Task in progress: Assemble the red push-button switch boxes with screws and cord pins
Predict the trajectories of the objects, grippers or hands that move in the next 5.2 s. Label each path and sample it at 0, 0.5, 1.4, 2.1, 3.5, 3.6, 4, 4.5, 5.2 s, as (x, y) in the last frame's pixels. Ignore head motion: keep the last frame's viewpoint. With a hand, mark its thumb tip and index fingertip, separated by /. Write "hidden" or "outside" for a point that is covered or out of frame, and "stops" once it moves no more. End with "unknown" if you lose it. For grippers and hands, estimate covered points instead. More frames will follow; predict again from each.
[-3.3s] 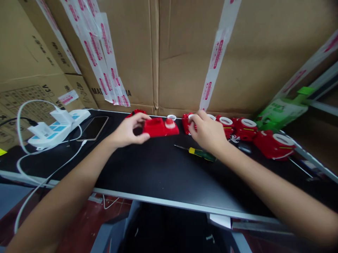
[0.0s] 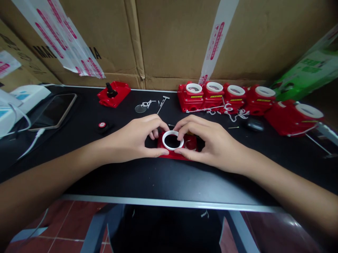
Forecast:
red switch box cover with round opening: (178, 147) (179, 147) (179, 147) (179, 147) (168, 152) (169, 151) (179, 149) (177, 142) (184, 139)
white plastic ring: (173, 140) (174, 142) (175, 142) (175, 142) (165, 147) (167, 147) (170, 144) (170, 132) (174, 128)
left hand: (169, 153)/(169, 136) (170, 157)/(169, 138) (169, 157)/(168, 138) (172, 157)/(165, 140) (166, 160)/(167, 123) (166, 159)/(168, 123) (166, 155)/(169, 137) (167, 149)/(163, 131) (171, 143)/(166, 130)
right hand: (177, 151)/(181, 144) (171, 156)/(172, 133) (169, 158)/(174, 132) (169, 152)/(169, 139) (176, 175)/(150, 143) (174, 172)/(155, 143) (172, 154)/(160, 138) (182, 148)/(169, 129) (182, 131)/(175, 118)

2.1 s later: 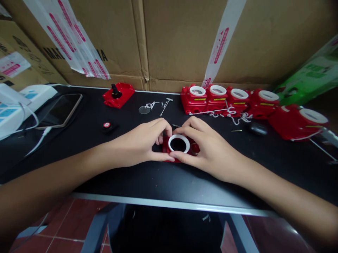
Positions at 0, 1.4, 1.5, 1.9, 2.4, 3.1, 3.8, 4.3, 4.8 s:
red switch box cover with round opening: (182, 149) (172, 154) (173, 153) (183, 151) (181, 144) (188, 142) (187, 139) (190, 149) (192, 152)
white plastic ring: (179, 144) (172, 148) (173, 148) (177, 145) (177, 134) (180, 130) (178, 127) (184, 136) (185, 138)
left hand: (175, 159)/(168, 141) (170, 161)/(172, 125) (169, 161)/(172, 125) (170, 157)/(173, 138) (171, 150)/(167, 133) (175, 145)/(170, 132) (173, 140)/(169, 131) (178, 151)/(173, 137) (177, 151)/(175, 138)
right hand: (172, 154)/(173, 140) (179, 176)/(155, 144) (178, 174)/(159, 144) (176, 156)/(165, 140) (187, 150)/(173, 131) (187, 133)/(180, 121) (194, 123)/(183, 115) (183, 142)/(177, 124) (187, 145)/(175, 127)

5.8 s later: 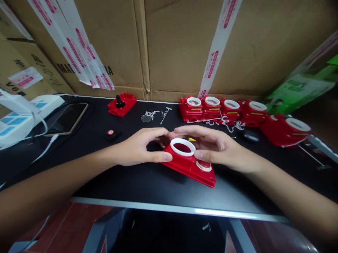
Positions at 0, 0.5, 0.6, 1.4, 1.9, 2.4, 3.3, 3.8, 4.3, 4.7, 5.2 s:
red switch box cover with round opening: (189, 161) (183, 150) (183, 150) (180, 157) (181, 144) (183, 184) (178, 154) (175, 158) (178, 149) (179, 153) (175, 150)
white plastic ring: (183, 147) (181, 147) (182, 148) (182, 147) (183, 141) (183, 168) (179, 147) (172, 155) (175, 147) (175, 152) (173, 148)
left hand: (174, 159)/(175, 144) (177, 163)/(172, 141) (175, 162)/(172, 141) (173, 160)/(175, 138) (177, 155)/(172, 131) (171, 178)/(183, 156) (179, 162)/(170, 141) (183, 169)/(171, 151) (167, 162)/(172, 135) (172, 174)/(175, 139) (131, 98)/(127, 98)
right hand: (193, 157)/(177, 132) (178, 161)/(174, 135) (175, 162)/(174, 136) (186, 162)/(177, 134) (182, 156)/(180, 128) (189, 191)/(174, 159) (181, 158)/(175, 134) (168, 167)/(165, 145) (176, 157)/(166, 137) (174, 163)/(169, 142) (176, 157)/(166, 142)

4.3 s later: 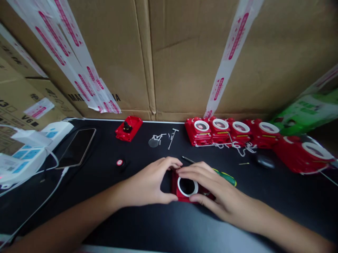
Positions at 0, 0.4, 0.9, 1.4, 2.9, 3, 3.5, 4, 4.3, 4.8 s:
red switch box cover with round opening: (191, 188) (193, 194) (189, 191) (193, 190) (206, 200) (205, 198) (196, 185) stops
white plastic ring: (187, 186) (188, 192) (186, 189) (188, 187) (206, 197) (206, 196) (194, 181) stops
red base plate with black module: (129, 129) (129, 129) (129, 129) (128, 132) (156, 175) stops
black cap with red and white sticker: (120, 164) (120, 164) (120, 164) (120, 164) (120, 164) (120, 164) (120, 164) (121, 162) (132, 153) (164, 174)
left hand: (180, 201)/(183, 168) (186, 216)/(186, 172) (139, 129)/(135, 128) (132, 139)/(118, 119) (150, 186)/(161, 166) (153, 188)/(163, 163) (116, 158)/(114, 153) (117, 164)/(120, 162) (129, 157)/(131, 152) (159, 174)/(166, 176)
right hand: (190, 200)/(178, 177) (189, 209)/(182, 184) (190, 198)/(178, 182) (193, 199)/(180, 181) (206, 207)/(185, 181) (203, 204)/(185, 180) (194, 191)/(186, 171) stops

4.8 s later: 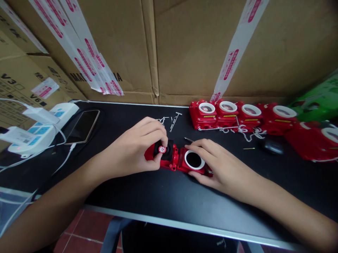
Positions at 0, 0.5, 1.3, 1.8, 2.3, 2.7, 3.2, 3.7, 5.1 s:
red switch box cover with round opening: (196, 162) (197, 162) (197, 162) (196, 162) (196, 162) (197, 163) (196, 163) (196, 163) (202, 180)
white plastic ring: (194, 160) (195, 159) (194, 160) (194, 161) (194, 161) (194, 161) (194, 161) (194, 161) (202, 185)
clear round disc: hidden hidden hidden (158, 128) (147, 126) (155, 134) (161, 150) stops
left hand: (158, 150)/(164, 151) (158, 152)/(164, 152) (160, 152)/(166, 146) (161, 133)/(154, 120) (150, 130)/(147, 115) (151, 141)/(158, 119) (157, 156)/(170, 147) (160, 156)/(169, 146) (158, 132)/(160, 128)
right hand: (192, 170)/(185, 151) (192, 170)/(185, 151) (192, 171)/(184, 152) (192, 172)/(184, 152) (192, 173)/(184, 152) (192, 172)/(185, 151) (192, 173)/(185, 152) (192, 173)/(184, 151) (224, 198)/(196, 201)

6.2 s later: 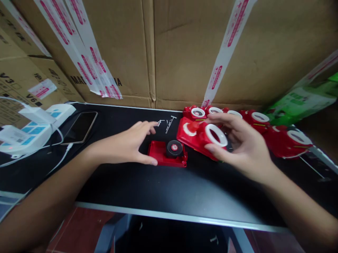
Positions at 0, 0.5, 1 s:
red switch box cover with round opening: (202, 138) (169, 145) (168, 144)
white plastic ring: (215, 135) (181, 143) (179, 141)
left hand: (157, 162)/(162, 126) (163, 158)/(171, 129) (163, 155)/(167, 133)
right hand: (206, 143)/(210, 118) (171, 159)/(175, 129) (182, 157)/(183, 133)

